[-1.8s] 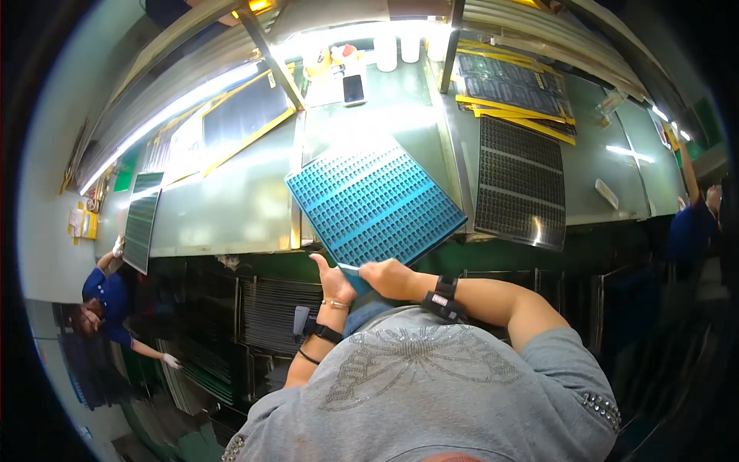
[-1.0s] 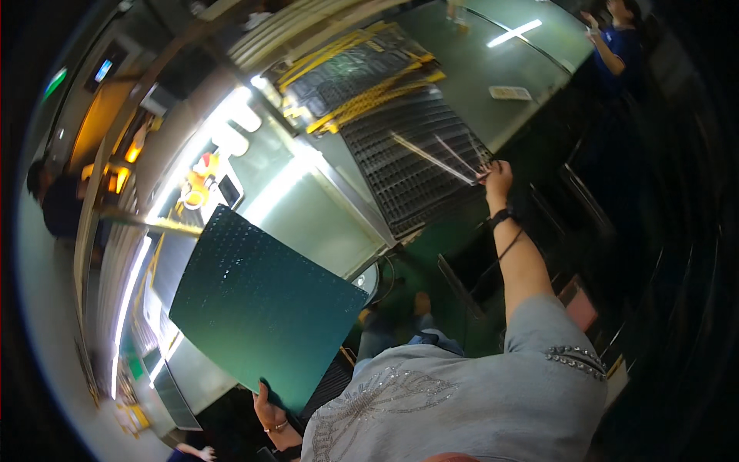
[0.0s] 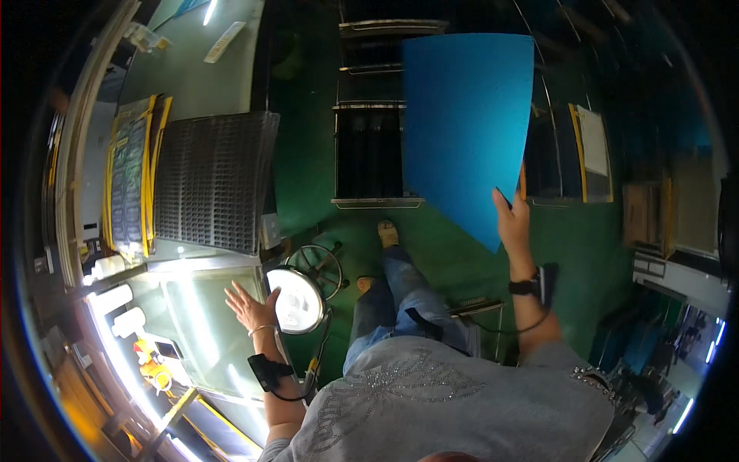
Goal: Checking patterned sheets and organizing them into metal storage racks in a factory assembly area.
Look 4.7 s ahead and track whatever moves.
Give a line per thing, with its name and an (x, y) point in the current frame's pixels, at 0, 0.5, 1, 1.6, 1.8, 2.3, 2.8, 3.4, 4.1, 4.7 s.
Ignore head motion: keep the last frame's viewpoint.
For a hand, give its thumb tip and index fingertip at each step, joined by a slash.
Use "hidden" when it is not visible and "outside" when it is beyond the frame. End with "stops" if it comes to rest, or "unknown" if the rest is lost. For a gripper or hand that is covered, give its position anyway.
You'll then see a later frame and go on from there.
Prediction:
blue board: (468, 129) (425, 143) (412, 137) hidden hidden hidden hidden hidden hidden hidden
black grid-patterned film sheet: (214, 182) (214, 182) (214, 182) (214, 182) (214, 182) (198, 195) (174, 241) (169, 298) (188, 283) (125, 421)
left hand: (274, 293)/(232, 281) (268, 316)/(232, 296) (270, 315)/(233, 299) (279, 315)/(241, 294) (270, 292)/(236, 278) (257, 254)/(249, 244) (165, 243)/(169, 240) (160, 285)/(165, 284) (154, 319)/(167, 321) outside
right hand: (491, 190)/(491, 191) (433, 174)/(437, 175) (417, 173)/(422, 167) (307, 194)/(296, 180) (268, 238)/(243, 227) (261, 232)/(259, 228) (157, 236)/(154, 232) (143, 282)/(142, 273) (112, 166)/(113, 167) (152, 223)/(164, 225)

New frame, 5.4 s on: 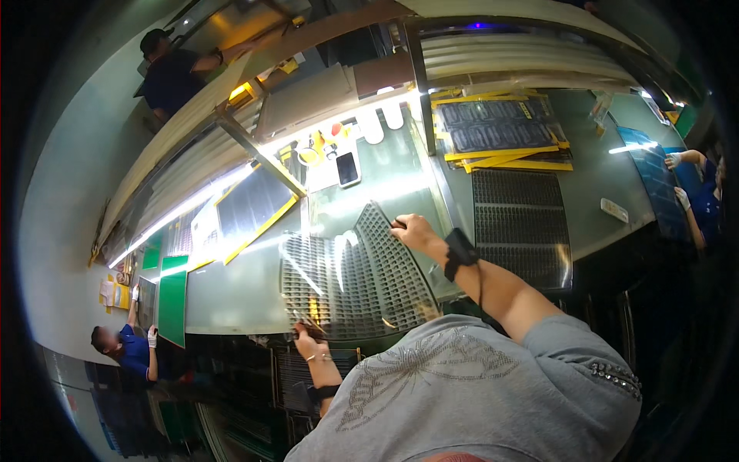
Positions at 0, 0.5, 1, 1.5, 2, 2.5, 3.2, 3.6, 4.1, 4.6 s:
black grid-patterned film sheet: (352, 280) (353, 269) (388, 273) (408, 275) (410, 268) (397, 250) (365, 245) (338, 278) stops
black grid-patterned film sheet: (522, 229) (522, 229) (522, 229) (522, 229) (522, 229) (522, 229) (522, 229) (520, 222) (549, 209) (523, 219)
left hand: (293, 324)/(299, 320) (341, 250)/(315, 221) (369, 220)/(369, 219) (374, 225)/(374, 224) (383, 227)/(383, 231) (339, 221)/(342, 227) (285, 287)/(295, 290) (305, 287)/(300, 300) (521, 204)/(519, 195) (471, 206)/(490, 192)
right hand: (391, 221)/(392, 220) (385, 225)/(375, 223) (374, 220)/(370, 202) (387, 222)/(383, 218) (382, 220)/(390, 211) (491, 145)/(494, 142) (528, 289)/(537, 260) (511, 278)/(509, 273) (566, 196)/(571, 167) (565, 155)/(559, 159)

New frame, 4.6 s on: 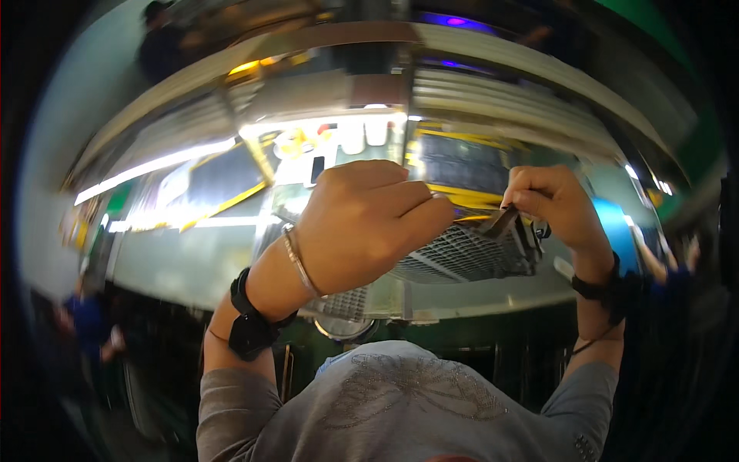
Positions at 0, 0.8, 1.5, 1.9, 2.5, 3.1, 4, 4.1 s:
black grid-patterned film sheet: (462, 248) (200, 415) (180, 430) (181, 427) (190, 434) (196, 422) outside outside
left hand: (410, 219)/(430, 210) (161, 425)/(164, 427) (170, 426)/(171, 422) (171, 425)/(174, 425) (183, 428)/(186, 429) (195, 448)/(198, 451) unknown
right hand: (517, 199)/(511, 202) (153, 352)/(116, 292) (169, 415)/(163, 420) (167, 417)/(166, 417) (172, 424)/(167, 421) (167, 330)/(174, 333) (211, 347)/(201, 340) (208, 364)/(195, 353)

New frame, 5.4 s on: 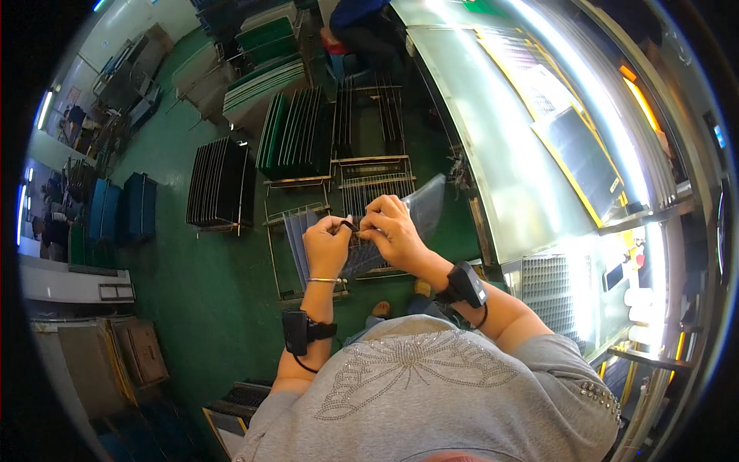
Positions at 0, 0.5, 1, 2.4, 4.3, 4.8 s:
black grid-patterned film sheet: (552, 295) (552, 295) (552, 295) (552, 295) outside (513, 461)
black grid-patterned film sheet: (375, 237) (388, 227) (370, 242) (482, 211) outside outside
yellow-edged sleeve with oval-patterned film: hidden hidden hidden (609, 398) (609, 398) (623, 386)
left hand: (347, 223)/(346, 221) (369, 231)/(365, 238) (322, 251)/(320, 256) (403, 163)/(409, 162) (595, 382)/(603, 382) (614, 380)/(614, 393)
right hand: (367, 232)/(368, 226) (366, 215)/(372, 211) (431, 147)/(435, 144) (489, 310)/(490, 292) outside outside

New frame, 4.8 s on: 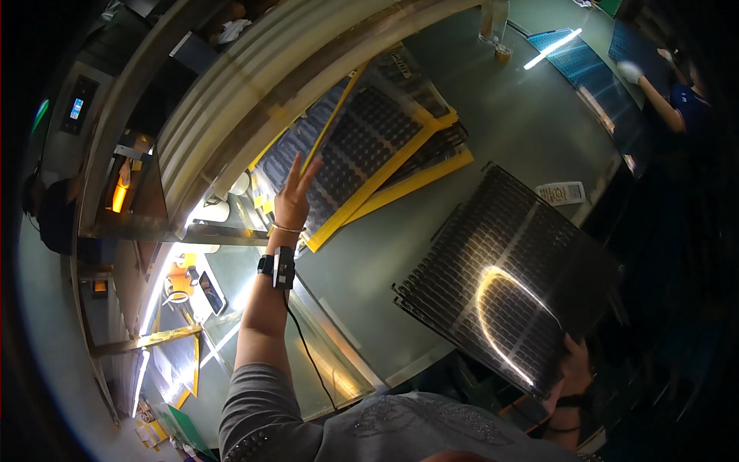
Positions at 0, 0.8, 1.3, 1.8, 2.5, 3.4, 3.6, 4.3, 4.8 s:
black grid-patterned film sheet: (508, 277) (498, 272) (496, 277) (454, 295) (411, 293) stops
black grid-patterned film sheet: (508, 277) (497, 273) (495, 278) (453, 296) (411, 293) stops
clear yellow-edged sleeve with label: hidden hidden hidden hidden hidden (380, 131) (375, 125) (422, 205) (442, 334)
yellow-edged sleeve with oval-patterned film: (298, 144) (336, 140) (302, 142) (326, 138) (340, 136) (300, 145) (301, 141) (334, 147) (330, 144)
left hand: (297, 185)/(314, 163) (357, 209)/(337, 193) (323, 191)/(328, 170) (345, 208)/(336, 191) (361, 201)/(350, 187) (321, 181)/(320, 182) (317, 185)/(316, 185) (335, 211)/(338, 200) (320, 339)/(323, 330)
right hand: (569, 334)/(568, 320) (562, 330)/(562, 318) (560, 331)/(559, 318) (530, 314)/(528, 310) (471, 166)/(476, 178) (419, 108)/(424, 111) (423, 119)/(424, 123) (478, 237)/(477, 230) (511, 391)/(511, 373)

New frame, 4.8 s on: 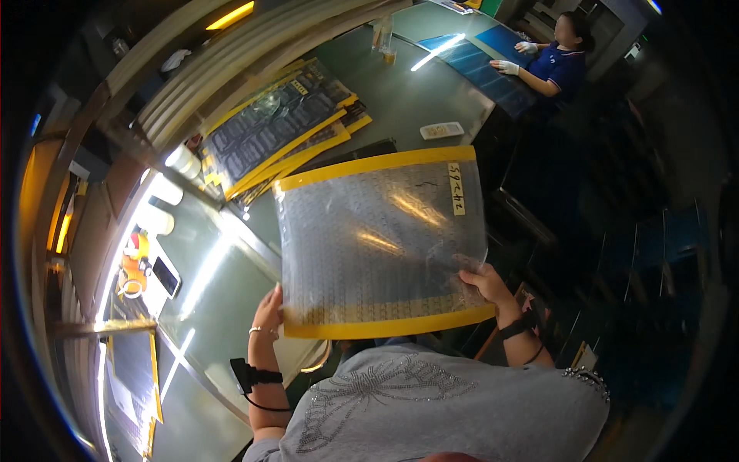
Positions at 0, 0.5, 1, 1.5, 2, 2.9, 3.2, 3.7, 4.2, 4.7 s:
black grid-patterned film sheet: (349, 264) (349, 264) (359, 197) (358, 214) (355, 221) (335, 203) (341, 203) (362, 253) (364, 293) (348, 283)
black grid-patterned film sheet: (349, 264) (349, 264) (359, 197) (358, 214) (355, 221) (335, 203) (341, 203) (362, 253) (367, 296) (350, 285)
clear yellow-edged sleeve with label: (381, 243) (251, 315) (242, 343) (249, 346) (241, 342) (228, 358) (230, 361) (235, 349) (232, 349) (233, 382)
left hand: (276, 287)/(277, 288) (206, 375)/(199, 373) (319, 362)/(285, 347) (303, 373)/(291, 365) (296, 373)/(293, 379) (290, 366)/(289, 372) (286, 365)/(286, 370) (256, 357)/(263, 362) (270, 370)/(265, 388) (285, 388)/(281, 385)
right hand: (461, 273)/(454, 260) (324, 321)/(318, 313) (426, 229)/(435, 228) (430, 227)/(422, 228) (416, 221)/(411, 218) (431, 219)/(421, 208) (434, 221)/(425, 211) (435, 237)/(427, 231) (420, 270)/(411, 270) (401, 284)/(394, 280)

